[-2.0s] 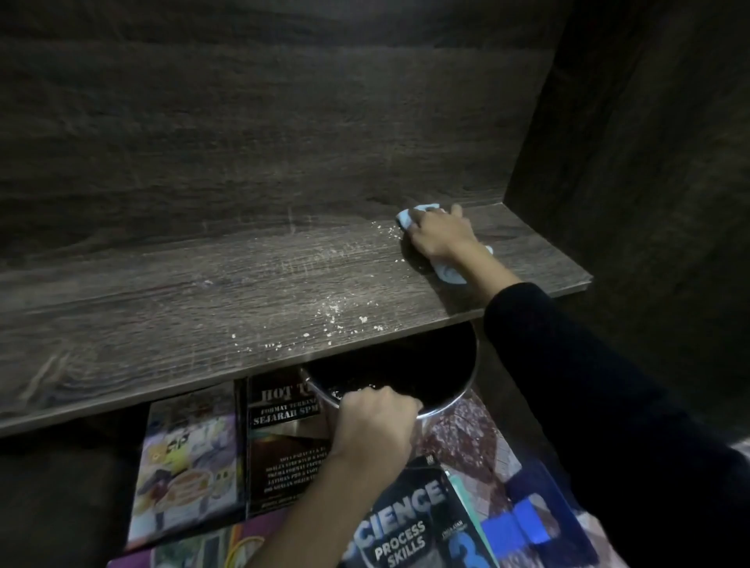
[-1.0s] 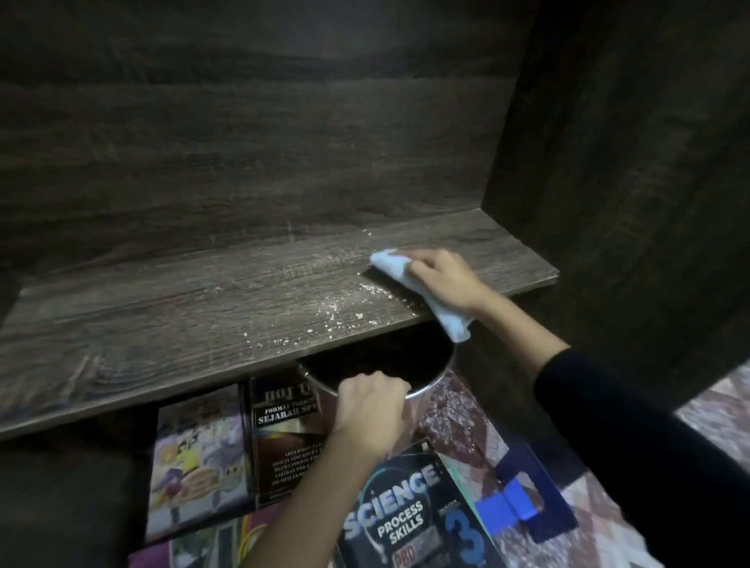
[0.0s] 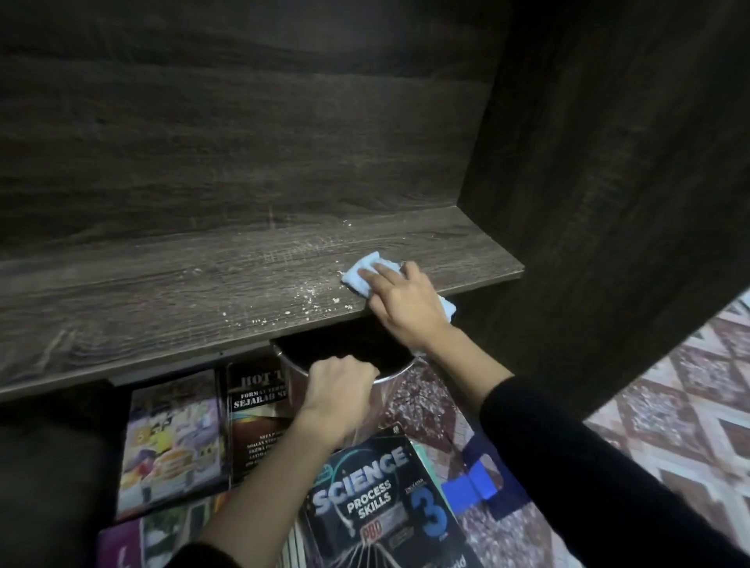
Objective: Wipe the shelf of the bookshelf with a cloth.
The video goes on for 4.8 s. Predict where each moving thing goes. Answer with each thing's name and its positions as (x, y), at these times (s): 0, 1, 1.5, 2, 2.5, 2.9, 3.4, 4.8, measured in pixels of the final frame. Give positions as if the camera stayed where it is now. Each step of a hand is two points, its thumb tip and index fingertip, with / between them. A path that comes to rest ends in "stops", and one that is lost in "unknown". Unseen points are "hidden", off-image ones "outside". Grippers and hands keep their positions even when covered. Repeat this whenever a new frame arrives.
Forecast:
light blue cloth: (387, 285) (406, 242) (378, 244) (364, 244) (363, 282) (389, 269) (381, 291) (340, 285)
shiny metal bin: (349, 365) (341, 359) (341, 360) (343, 358) (348, 364) (343, 367) (328, 376) (278, 389)
left hand: (365, 378)/(375, 364) (356, 382)/(359, 371) (358, 380)/(359, 371) (368, 374)/(362, 369) (355, 384)/(364, 373) (353, 391)/(362, 376) (342, 397)/(351, 378) (284, 406)/(297, 387)
right hand: (368, 290)/(364, 271) (390, 223)/(388, 223) (360, 223)/(351, 217) (345, 225)/(329, 230) (344, 262)/(334, 270) (385, 238)/(379, 255) (355, 275)/(361, 250) (314, 273)/(306, 253)

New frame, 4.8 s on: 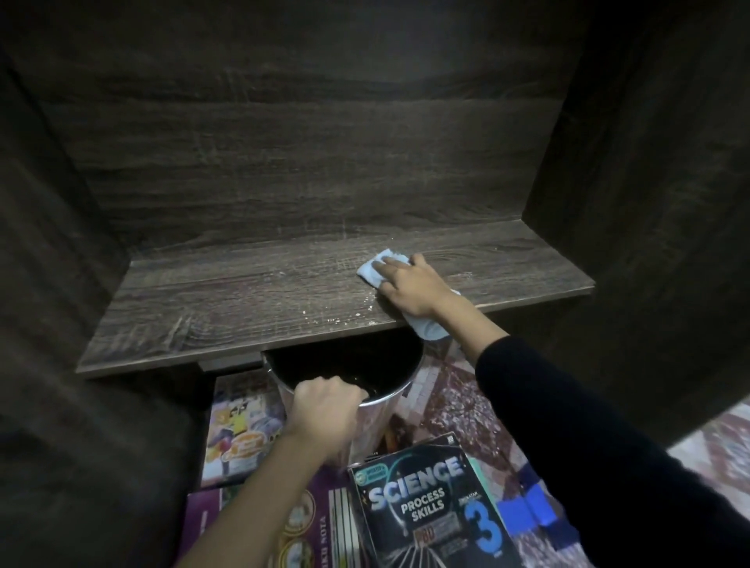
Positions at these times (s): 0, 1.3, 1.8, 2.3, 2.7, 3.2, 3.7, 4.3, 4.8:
light blue cloth: (404, 293) (384, 305) (339, 304) (355, 341) (484, 267) (540, 261) (510, 255) (523, 260) (457, 250)
shiny metal bin: (347, 384) (323, 402) (321, 401) (322, 400) (350, 381) (446, 359) (454, 358) (443, 360) (416, 359)
left hand: (352, 400)/(362, 384) (327, 417)/(335, 408) (324, 415)/(331, 404) (325, 415)/(331, 406) (353, 400)/(361, 390) (439, 374)/(447, 371) (449, 369)/(453, 368) (439, 372)/(445, 364) (412, 371)/(422, 360)
right hand: (381, 280)/(374, 262) (355, 290)/(361, 273) (313, 293)/(301, 273) (334, 325)/(303, 329) (480, 230)/(482, 226) (529, 237)/(528, 236) (498, 235)/(490, 227) (510, 237)/(509, 231) (448, 235)/(438, 232)

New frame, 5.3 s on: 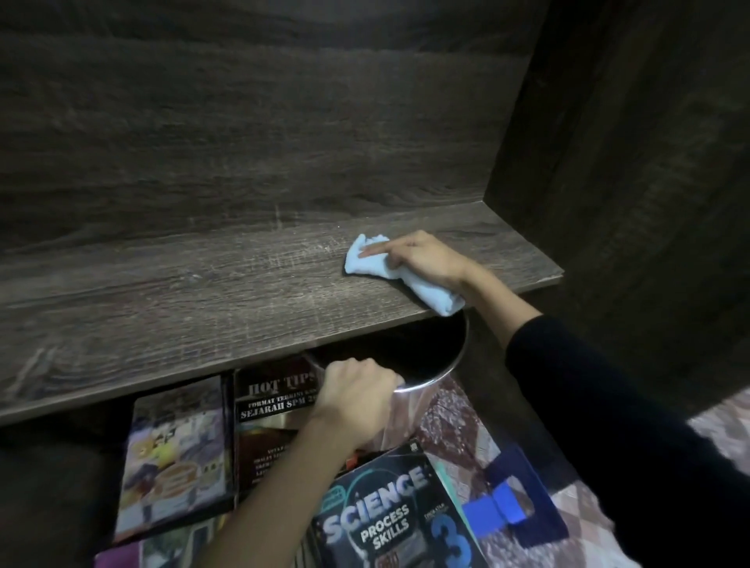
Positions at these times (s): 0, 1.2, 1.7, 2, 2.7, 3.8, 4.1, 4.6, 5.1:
light blue cloth: (404, 273) (400, 282) (350, 334) (411, 269) (366, 242) (291, 283) (287, 332) (329, 289) (263, 348)
shiny metal bin: (391, 372) (348, 404) (339, 415) (328, 412) (306, 404) (298, 411) (291, 421) (277, 425) (255, 440)
left hand: (389, 386)/(397, 374) (350, 432)/(364, 414) (349, 436)/(356, 422) (329, 438)/(340, 426) (302, 426)/(311, 411) (299, 458)/(304, 443) (289, 446)/(297, 424) (274, 451)/(284, 433) (259, 458)/(269, 438)
right hand: (391, 261)/(361, 255) (362, 282)/(373, 261) (356, 349)/(322, 321) (407, 252)/(397, 230) (347, 227)/(347, 232) (291, 282)/(255, 277) (283, 342)/(247, 330) (322, 290)/(299, 265) (253, 371)/(218, 340)

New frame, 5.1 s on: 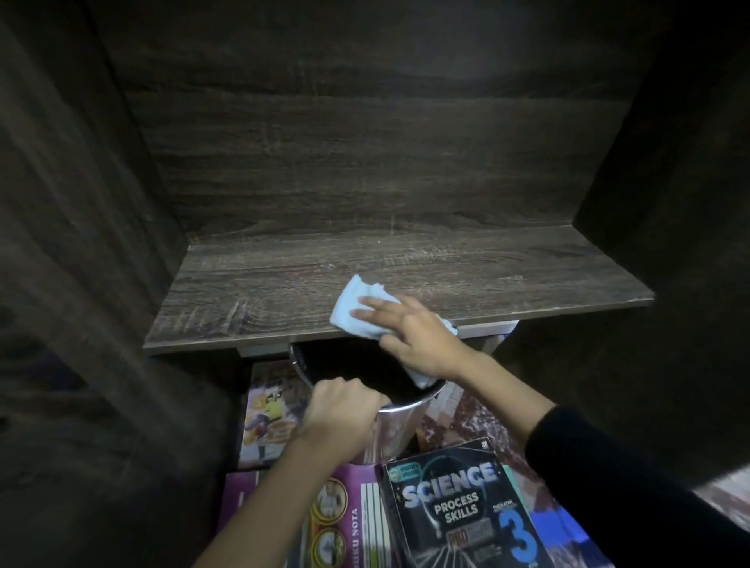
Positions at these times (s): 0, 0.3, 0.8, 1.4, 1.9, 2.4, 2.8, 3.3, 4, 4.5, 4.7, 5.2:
light blue cloth: (387, 322) (413, 277) (424, 257) (394, 260) (384, 279) (398, 268) (372, 300) (392, 349) (507, 371) (574, 355) (580, 355) (566, 378)
shiny metal bin: (373, 394) (374, 389) (361, 388) (364, 390) (363, 388) (363, 388) (368, 390) (356, 404) (448, 392) (512, 373) (522, 369) (519, 371)
left hand: (377, 406)/(381, 395) (372, 405)/(378, 397) (356, 405)/(366, 394) (360, 404)/(372, 394) (359, 405)/(370, 396) (357, 404)/(367, 398) (366, 407)/(369, 394) (362, 408)/(365, 398) (455, 406)/(458, 394) (517, 378)/(519, 374) (527, 372)/(531, 370) (531, 397)/(531, 394)
right hand: (382, 337)/(352, 313) (411, 266)/(393, 250) (402, 240)/(413, 230) (374, 243)/(375, 235) (361, 267)/(345, 252) (388, 259)/(370, 239) (354, 305)/(331, 288) (389, 347)/(356, 337) (497, 377)/(496, 347) (571, 374)/(564, 335) (576, 372)/(574, 334) (567, 394)/(563, 361)

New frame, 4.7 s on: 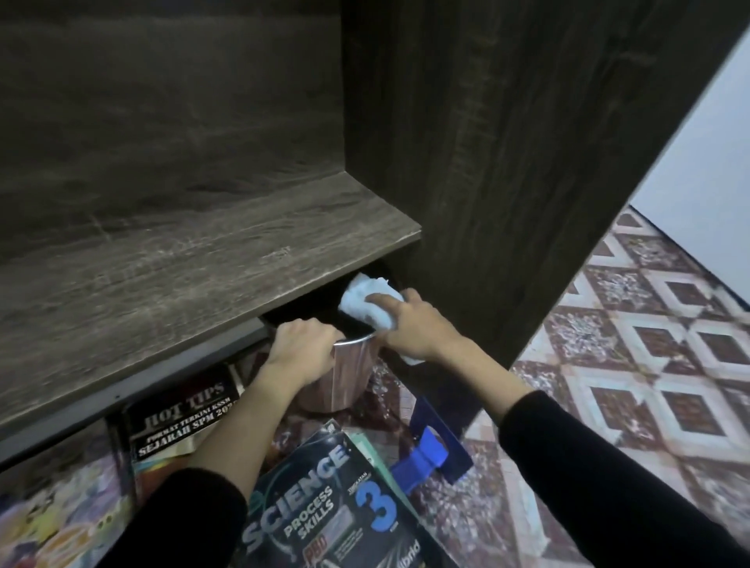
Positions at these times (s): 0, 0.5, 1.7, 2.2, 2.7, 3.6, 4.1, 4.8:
light blue cloth: (377, 309) (381, 332) (385, 323) (420, 218) (371, 187) (363, 199) (353, 206) (353, 206)
left hand: (333, 348)/(339, 342) (352, 366)/(354, 362) (374, 311)/(355, 301) (399, 193)/(356, 170) (363, 178)/(350, 170) (336, 172)/(333, 161) (251, 151)/(253, 139) outside
right hand: (374, 330)/(368, 290) (382, 350)/(374, 317) (403, 331)/(418, 328) (443, 242)/(468, 217) (388, 204)/(401, 193) (381, 195)/(395, 186) (331, 143)/(339, 139) (122, 268)/(120, 275)

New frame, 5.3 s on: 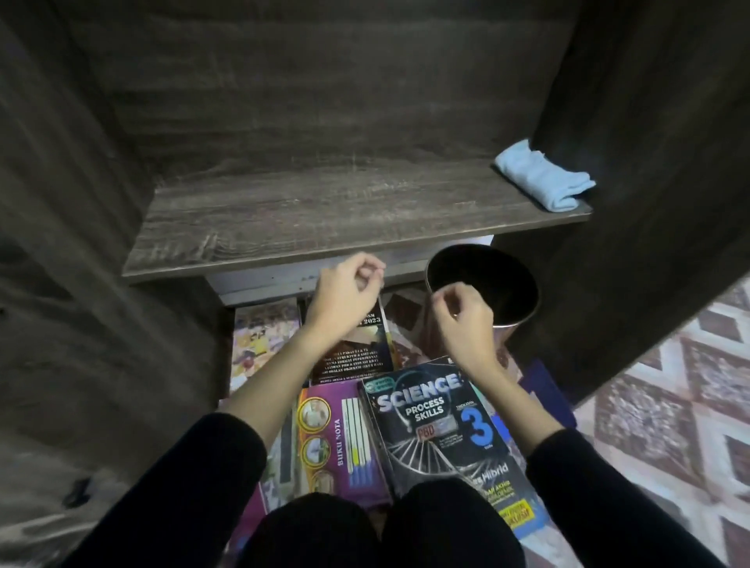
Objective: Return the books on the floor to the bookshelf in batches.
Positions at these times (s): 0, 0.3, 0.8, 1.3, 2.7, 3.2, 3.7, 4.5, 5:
stack of books with Science Process Skills cover: (445, 443) (445, 443) (448, 464) (448, 460) (444, 423) (451, 332) (411, 239) (405, 242) (409, 222)
left hand: (377, 271)/(386, 269) (375, 363)/(359, 355) (379, 386)/(373, 394) (396, 394)/(388, 391) (391, 356)/(386, 351) (397, 226)/(387, 222) (360, 135)/(339, 143) (348, 162)/(323, 169) (331, 211)/(330, 257)
right hand: (438, 295)/(433, 299) (444, 357)/(454, 355) (439, 386)/(449, 394) (441, 387)/(445, 388) (461, 387)/(468, 374) (488, 287)/(498, 277) (430, 167)/(437, 186) (429, 188)/(442, 165) (395, 314)/(388, 257)

